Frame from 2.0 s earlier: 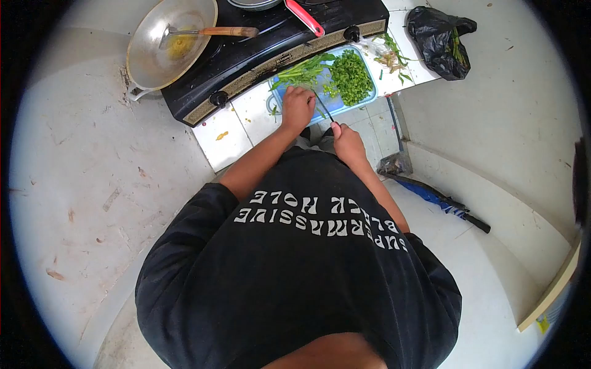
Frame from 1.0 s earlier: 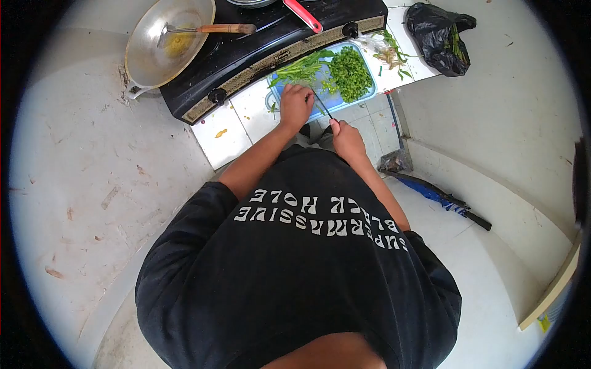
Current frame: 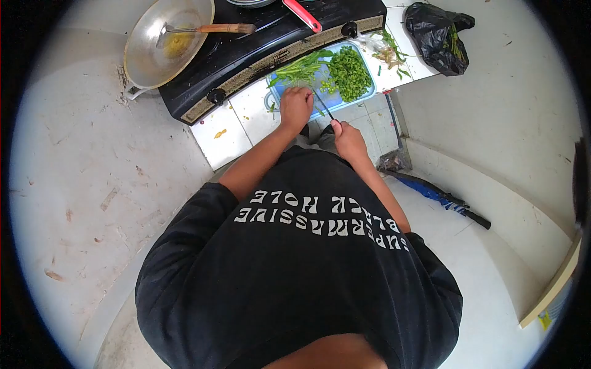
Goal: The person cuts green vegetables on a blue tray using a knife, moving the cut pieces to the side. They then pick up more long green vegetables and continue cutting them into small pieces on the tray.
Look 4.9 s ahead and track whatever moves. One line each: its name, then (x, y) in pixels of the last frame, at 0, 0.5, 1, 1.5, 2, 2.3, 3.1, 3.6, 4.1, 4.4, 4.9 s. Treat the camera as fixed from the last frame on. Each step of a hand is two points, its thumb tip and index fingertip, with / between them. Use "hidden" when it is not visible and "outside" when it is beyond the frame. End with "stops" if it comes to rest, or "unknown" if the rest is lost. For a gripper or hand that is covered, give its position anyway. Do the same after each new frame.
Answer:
small bunch of leafy green stems: (312, 98) (311, 97) (308, 97) (310, 97) (310, 98) (309, 99) (303, 96) (301, 98) (300, 95) stops
left hand: (311, 96)/(309, 95) (311, 96)/(310, 95) (311, 98)/(308, 97) (312, 98)/(308, 98) (311, 98)/(308, 98) (309, 97)/(308, 97) (307, 97)/(304, 95) (305, 97)/(300, 93) stops

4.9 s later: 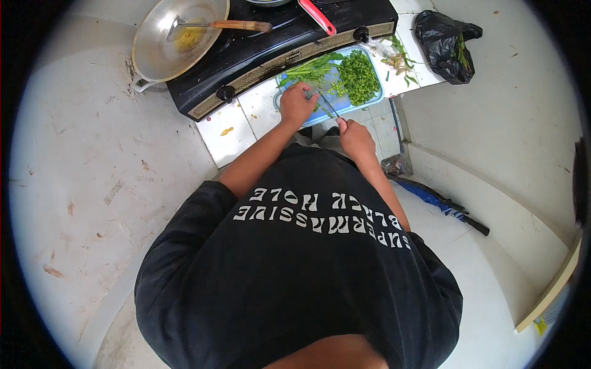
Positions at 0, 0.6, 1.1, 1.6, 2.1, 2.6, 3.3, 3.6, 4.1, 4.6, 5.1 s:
kitchen knife: (331, 108) (335, 109) (333, 108) (336, 111) (333, 107) (347, 102) (372, 83) (373, 82) (379, 82) stops
small bunch of leafy green stems: (310, 95) (312, 92) (311, 92) (311, 94) (311, 95) (309, 98) (309, 100) (311, 99) (325, 103) (323, 101) (302, 89)
left hand: (316, 98)/(308, 92) (318, 98)/(307, 91) (317, 99)/(305, 91) (317, 100)/(306, 92) (316, 100)/(306, 92) (316, 100)/(311, 92) (306, 105)/(309, 98) (313, 96)/(311, 94) (322, 112)/(324, 105) (321, 105)/(319, 102) (301, 95)/(301, 93)
right hand: (340, 119)/(346, 129) (345, 120)/(350, 131) (342, 119)/(349, 130) (345, 119)/(349, 134) (345, 116)/(351, 128) (350, 113)/(354, 121) (378, 94)/(379, 104) (380, 93)/(380, 103) (387, 92)/(386, 101) (386, 95)/(384, 103) (386, 98)/(385, 105)

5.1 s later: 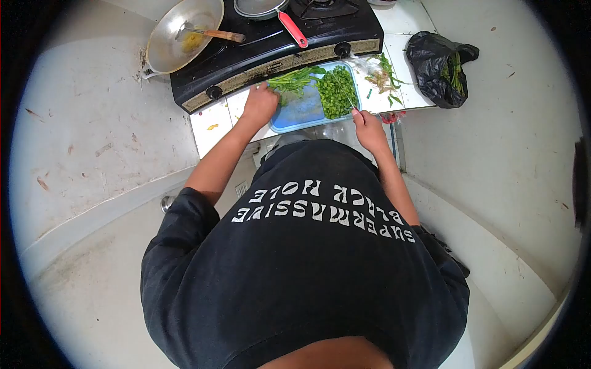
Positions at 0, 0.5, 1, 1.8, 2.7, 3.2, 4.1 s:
kitchen knife: (349, 100) (342, 104) (335, 108) (343, 106) (327, 113) (321, 119) (319, 115)
small bunch of leafy green stems: (276, 96) (298, 95) (294, 98) (299, 98) (305, 95) (309, 101) (309, 100)
left hand: (274, 102)/(275, 100) (294, 103)/(293, 103) (298, 110)/(288, 93) (303, 103)/(295, 97) (304, 101)/(304, 97) (310, 106)/(311, 104) (308, 103)/(308, 102)

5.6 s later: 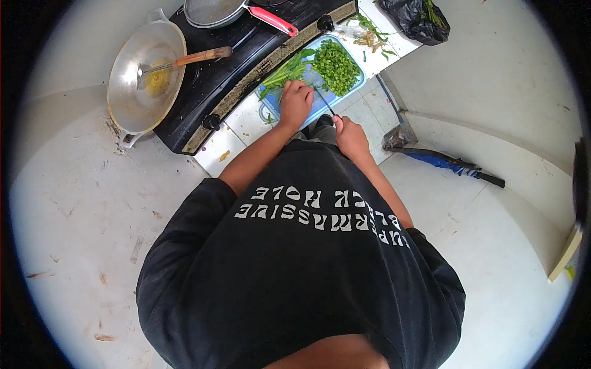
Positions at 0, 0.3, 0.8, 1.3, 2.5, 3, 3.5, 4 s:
small bunch of leafy green stems: (312, 90) (312, 90) (308, 91) (309, 92) (309, 92) (309, 93) (308, 97) (301, 99)
left hand: (312, 93)/(312, 91) (312, 93)/(309, 90) (307, 97)/(306, 95) (308, 97)/(307, 95) (308, 98)/(306, 96) (308, 98)/(306, 97) (307, 100)/(307, 97) (302, 103)/(296, 97)

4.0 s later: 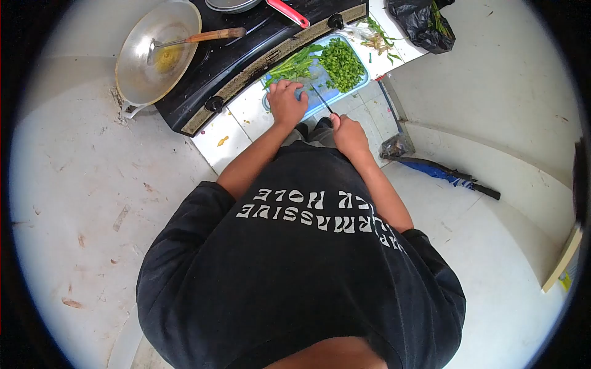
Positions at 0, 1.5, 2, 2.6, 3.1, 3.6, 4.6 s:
kitchen knife: (325, 103) (334, 94) (336, 93) (352, 67) (359, 65) (352, 85) (343, 92)
small bunch of leafy green stems: (305, 90) (327, 84) hidden hidden hidden hidden hidden
long green vegetable stalk: hidden hidden (289, 69) (294, 62) (291, 62) (318, 88) (321, 86)
right hand: (333, 115)/(339, 124) (340, 107)/(346, 116) (345, 105)/(351, 112) (363, 79)/(364, 88) (372, 77)/(373, 86) (364, 95)/(368, 99) (355, 101)/(361, 108)

